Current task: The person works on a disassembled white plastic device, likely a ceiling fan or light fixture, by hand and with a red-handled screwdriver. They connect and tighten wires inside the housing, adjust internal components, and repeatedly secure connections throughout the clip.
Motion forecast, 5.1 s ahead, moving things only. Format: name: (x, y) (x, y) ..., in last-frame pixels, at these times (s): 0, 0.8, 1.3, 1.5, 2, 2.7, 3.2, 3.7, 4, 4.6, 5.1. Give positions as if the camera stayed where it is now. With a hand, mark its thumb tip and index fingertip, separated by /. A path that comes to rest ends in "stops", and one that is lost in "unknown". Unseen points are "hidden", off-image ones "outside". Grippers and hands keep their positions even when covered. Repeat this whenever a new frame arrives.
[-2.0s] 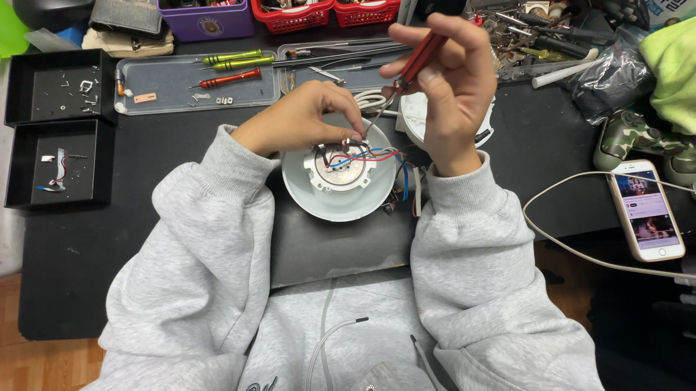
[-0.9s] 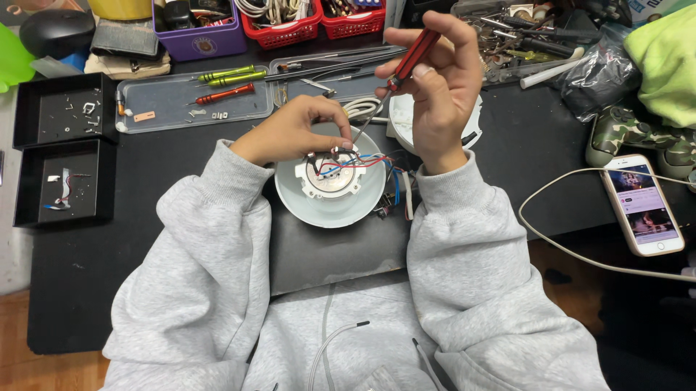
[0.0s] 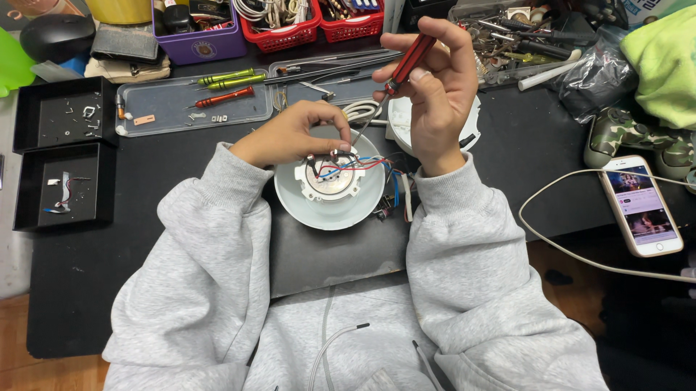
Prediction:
left hand: (353, 148)/(347, 147) (352, 149)/(351, 149) (350, 147)/(355, 150) (349, 145)/(355, 148) (346, 146)/(355, 147) (350, 154)/(346, 150) (353, 156)/(349, 152) (349, 138)/(355, 133) (342, 142)/(354, 141) (345, 154)/(352, 151) (345, 157)/(346, 153)
right hand: (413, 68)/(423, 28) (413, 68)/(423, 28) (413, 70)/(422, 28) (412, 70)/(420, 28) (387, 70)/(412, 32) (396, 66)/(413, 29) stops

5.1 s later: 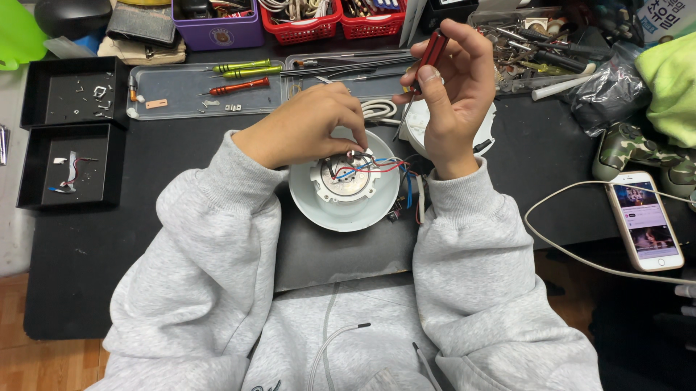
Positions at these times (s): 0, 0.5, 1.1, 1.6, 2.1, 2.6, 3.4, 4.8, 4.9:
red-handled screwdriver: (422, 73) (423, 72) (416, 74) (408, 84) (408, 84) (403, 86) (410, 81) (402, 84) (401, 84)
right hand: (424, 66)/(445, 29) (424, 66)/(445, 29) (416, 67)/(441, 33) (401, 80)/(439, 42) (403, 80)/(441, 43) (397, 83)/(433, 47) (403, 79)/(442, 44) (397, 86)/(434, 51) (397, 87)/(434, 53)

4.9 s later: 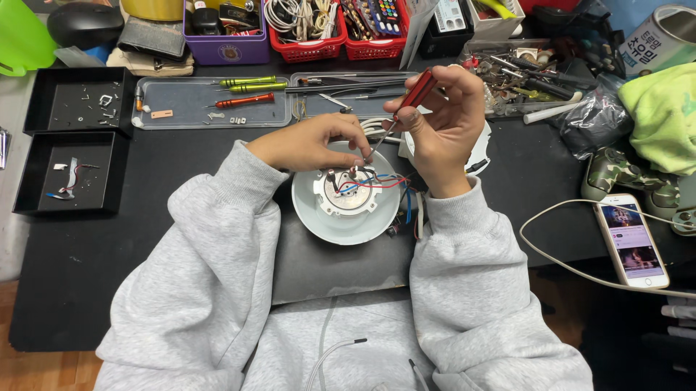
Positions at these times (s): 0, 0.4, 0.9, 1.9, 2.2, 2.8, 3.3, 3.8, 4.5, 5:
red-handled screwdriver: (406, 105) (409, 105) (409, 105) (405, 112) (403, 112) (398, 118) (390, 115) (390, 117) (395, 119) (398, 117)
right hand: (401, 108)/(437, 78) (408, 105)/(443, 76) (413, 104)/(448, 68) (404, 110)/(437, 74) (400, 112)/(433, 76) (393, 118)/(425, 81) (390, 120)/(415, 73) (398, 119)/(408, 78) (397, 120)/(407, 79) (391, 121)/(422, 82)

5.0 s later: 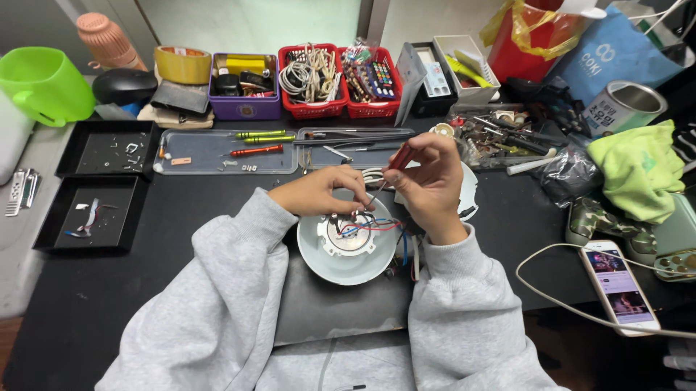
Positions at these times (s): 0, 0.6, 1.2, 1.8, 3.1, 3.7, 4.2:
right hand: (387, 171)/(414, 141) (393, 163)/(420, 134) (391, 164)/(414, 142) (392, 167)/(414, 148) (398, 166)/(415, 152) (399, 163)/(416, 143) (403, 159)/(415, 140)

